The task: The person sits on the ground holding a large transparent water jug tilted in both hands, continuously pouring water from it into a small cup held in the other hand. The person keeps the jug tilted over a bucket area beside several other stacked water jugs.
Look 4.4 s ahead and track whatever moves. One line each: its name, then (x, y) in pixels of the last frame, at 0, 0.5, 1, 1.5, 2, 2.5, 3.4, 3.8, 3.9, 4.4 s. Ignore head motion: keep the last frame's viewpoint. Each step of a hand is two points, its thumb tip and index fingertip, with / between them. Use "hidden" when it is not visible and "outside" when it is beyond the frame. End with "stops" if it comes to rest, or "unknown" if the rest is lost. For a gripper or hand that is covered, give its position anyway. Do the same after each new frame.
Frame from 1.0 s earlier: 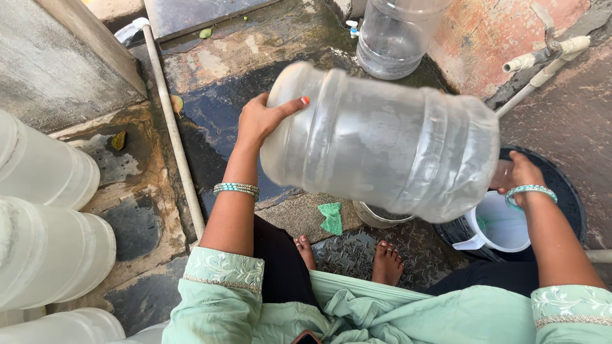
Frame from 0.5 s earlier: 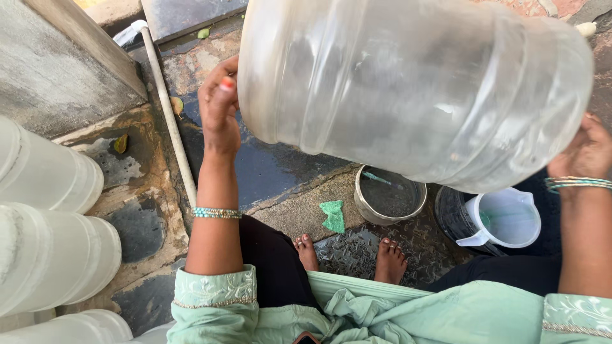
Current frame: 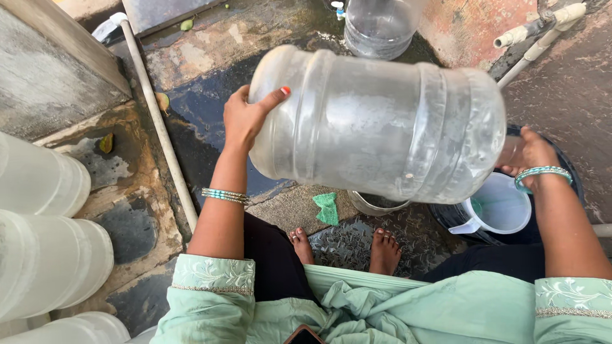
large transparent water jug: (379, 126) (388, 108) (382, 147) (372, 150) (375, 148) (380, 144) (376, 147) (389, 93) (385, 92) (378, 94)
left hand: (285, 93)/(259, 87) (276, 89)/(262, 77) (290, 114)/(268, 122) (287, 115)/(266, 124) (295, 110)/(259, 99) (297, 110)/(267, 109) (290, 97)/(269, 109) (251, 63)/(256, 66) (256, 59)/(253, 66) (246, 67)/(240, 68)
right hand: (527, 125)/(509, 137) (544, 110)/(506, 130) (509, 134)/(497, 148) (495, 139)/(488, 153) (502, 137)/(496, 153) (506, 135)/(501, 152) (502, 140)/(501, 158) (552, 102)/(534, 107) (540, 108)/(517, 114) (548, 99)/(529, 107)

